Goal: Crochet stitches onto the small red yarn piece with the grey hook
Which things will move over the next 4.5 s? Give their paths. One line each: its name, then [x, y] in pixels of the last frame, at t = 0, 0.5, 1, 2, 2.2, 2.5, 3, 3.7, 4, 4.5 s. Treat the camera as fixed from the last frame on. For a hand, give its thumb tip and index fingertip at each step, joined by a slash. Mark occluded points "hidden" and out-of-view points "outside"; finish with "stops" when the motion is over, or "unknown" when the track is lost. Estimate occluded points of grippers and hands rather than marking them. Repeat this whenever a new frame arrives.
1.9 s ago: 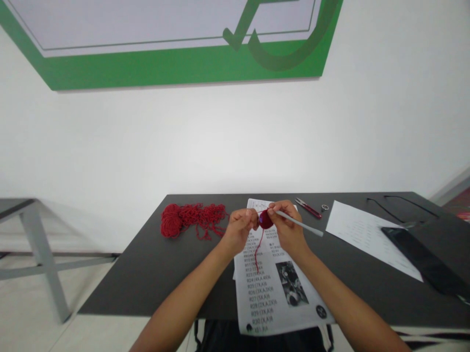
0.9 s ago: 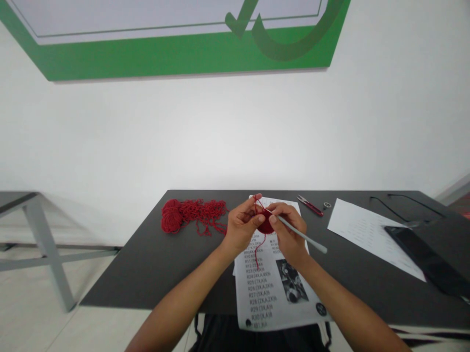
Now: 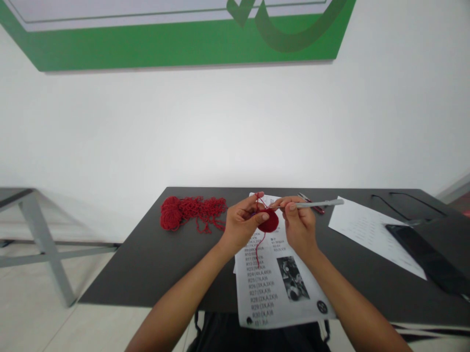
small red crochet piece: [269, 221] [268, 220] [267, 219] [260, 214] [255, 209] [252, 207] [251, 204] [262, 215] [257, 212] [260, 218]
grey crochet hook: [307, 204] [311, 206] [311, 212] [299, 227] [288, 227] [286, 225] [285, 230] [295, 215] [295, 209] [293, 216]
left hand: [271, 216]/[265, 194] [271, 214]/[264, 195] [269, 214]/[264, 195] [266, 209]/[262, 192] [260, 204]/[256, 191] [256, 203]/[255, 192] [252, 202]/[256, 196] [264, 211]/[263, 207] [260, 206]/[252, 200] [261, 206]/[255, 210]
right hand: [289, 204]/[281, 207] [286, 205]/[279, 209] [282, 208]/[276, 211] [270, 216]/[265, 215] [264, 214]/[264, 214] [265, 212]/[262, 210] [265, 213]/[259, 206] [271, 207]/[263, 209] [276, 204]/[268, 208] [272, 207]/[264, 211]

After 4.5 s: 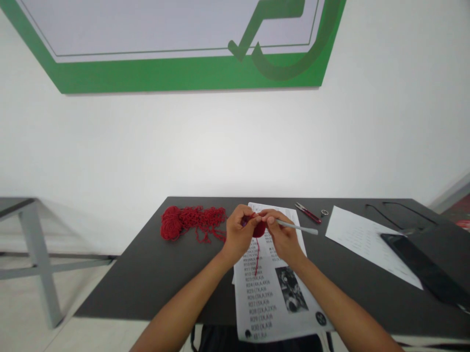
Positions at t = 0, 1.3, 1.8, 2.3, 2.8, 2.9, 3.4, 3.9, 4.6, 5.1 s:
grey crochet hook: [289, 225] [281, 250] [294, 231] [293, 230] [290, 225] [290, 227] [287, 225] [290, 237] [288, 232] [287, 220]
left hand: [259, 215]/[253, 219] [260, 218]/[253, 198] [263, 226]/[249, 191] [257, 229]/[248, 190] [254, 225]/[246, 188] [253, 224]/[245, 188] [251, 223]/[246, 189] [247, 221]/[249, 192] [247, 223]/[250, 195] [261, 223]/[251, 193]
right hand: [269, 216]/[262, 220] [265, 220]/[264, 217] [270, 224]/[264, 225] [272, 228]/[269, 230] [279, 219]/[273, 225] [277, 221]/[273, 225] [278, 216]/[273, 224] [272, 230]/[267, 232] [274, 225]/[269, 228] [278, 213]/[273, 219]

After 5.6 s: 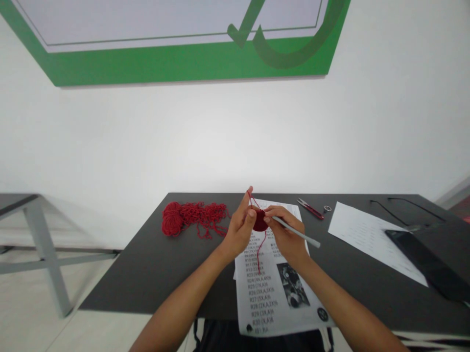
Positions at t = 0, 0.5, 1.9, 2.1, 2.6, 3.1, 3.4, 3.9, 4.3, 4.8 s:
small red crochet piece: [260, 220] [264, 220] [265, 225] [265, 225] [264, 224] [263, 222] [262, 221] [251, 211] [255, 214] [263, 221]
grey crochet hook: [291, 229] [299, 225] [304, 220] [306, 219] [307, 225] [287, 250] [297, 239] [283, 236] [291, 219] [281, 249]
left hand: [253, 211]/[250, 188] [234, 195]/[243, 215] [266, 220]/[258, 195] [266, 219]/[258, 195] [265, 219]/[257, 194] [267, 219]/[258, 196] [261, 213]/[257, 198] [253, 206]/[246, 191] [255, 208]/[251, 196] [264, 215]/[260, 201]
right hand: [266, 217]/[266, 216] [271, 214]/[273, 214] [283, 216]/[274, 216] [285, 214]/[278, 217] [281, 219]/[274, 219] [267, 227]/[261, 222] [271, 222]/[264, 219] [263, 220]/[259, 219] [278, 209]/[273, 216] [264, 219]/[264, 215]

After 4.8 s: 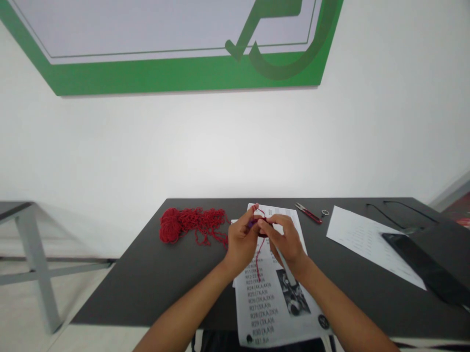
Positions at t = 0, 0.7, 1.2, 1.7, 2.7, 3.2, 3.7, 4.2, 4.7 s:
small red crochet piece: [261, 227] [259, 230] [252, 229] [248, 228] [258, 229] [262, 228] stops
grey crochet hook: [281, 254] [295, 232] [294, 231] [293, 236] [287, 223] [299, 221] [302, 222] [305, 231] [303, 246]
left hand: [262, 221]/[259, 206] [258, 226]/[256, 201] [252, 223]/[255, 202] [246, 220]/[254, 206] [260, 225]/[259, 207] [265, 224]/[261, 207] [267, 223]/[261, 207] [264, 222]/[260, 207] [263, 224]/[260, 206]
right hand: [263, 224]/[263, 220] [272, 227]/[268, 228] [278, 227]/[272, 229] [276, 227]/[271, 230] [282, 214]/[276, 223] [275, 215]/[273, 217] [280, 215]/[277, 218] [277, 222]/[275, 223] [273, 228]/[269, 226]

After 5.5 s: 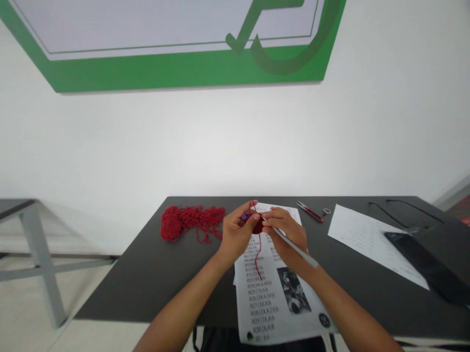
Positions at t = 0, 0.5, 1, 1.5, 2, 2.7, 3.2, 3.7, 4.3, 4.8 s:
small red crochet piece: [256, 223] [253, 217] [264, 226] [266, 227] [265, 231] [258, 233] [254, 232] [248, 230] [249, 231] [265, 226]
grey crochet hook: [290, 243] [285, 241] [295, 221] [288, 256] [299, 233] [298, 231] [294, 229] [293, 237] [288, 227] [294, 234]
left hand: [259, 214]/[257, 203] [251, 211]/[253, 203] [263, 222]/[262, 214] [267, 223]/[259, 220] [265, 224]/[257, 196] [257, 230]/[247, 190] [253, 230]/[249, 191] [245, 224]/[254, 193] [249, 227]/[255, 195] [266, 221]/[251, 194]
right hand: [265, 226]/[262, 226] [265, 224]/[261, 222] [275, 215]/[269, 218] [267, 225]/[264, 220] [270, 225]/[266, 227] [275, 229]/[272, 230] [281, 226]/[275, 229] [274, 233]/[270, 235] [281, 218]/[275, 229] [270, 219]/[267, 219]

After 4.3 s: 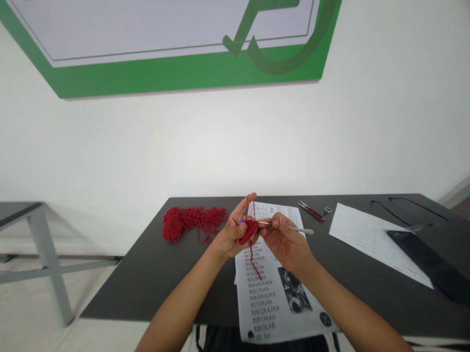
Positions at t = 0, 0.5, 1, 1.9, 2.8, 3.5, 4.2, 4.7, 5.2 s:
small red crochet piece: [249, 231] [265, 225] [268, 223] [265, 229] [268, 230] [264, 225] [252, 215] [256, 218] [263, 224]
grey crochet hook: [287, 227] [293, 234] [302, 228] [293, 247] [308, 222] [294, 251] [284, 239] [294, 223] [280, 254]
left hand: [248, 226]/[255, 195] [266, 221]/[251, 194] [233, 199]/[243, 223] [263, 221]/[255, 197] [268, 223]/[255, 197] [265, 223]/[256, 200] [252, 211]/[245, 194] [254, 213]/[249, 199] [263, 218]/[259, 205]
right hand: [280, 217]/[275, 228] [269, 219]/[267, 218] [272, 217]/[272, 217] [268, 224]/[263, 223] [281, 219]/[277, 221] [268, 229]/[262, 225] [262, 224]/[259, 225] [278, 214]/[272, 221] [265, 222]/[264, 217]

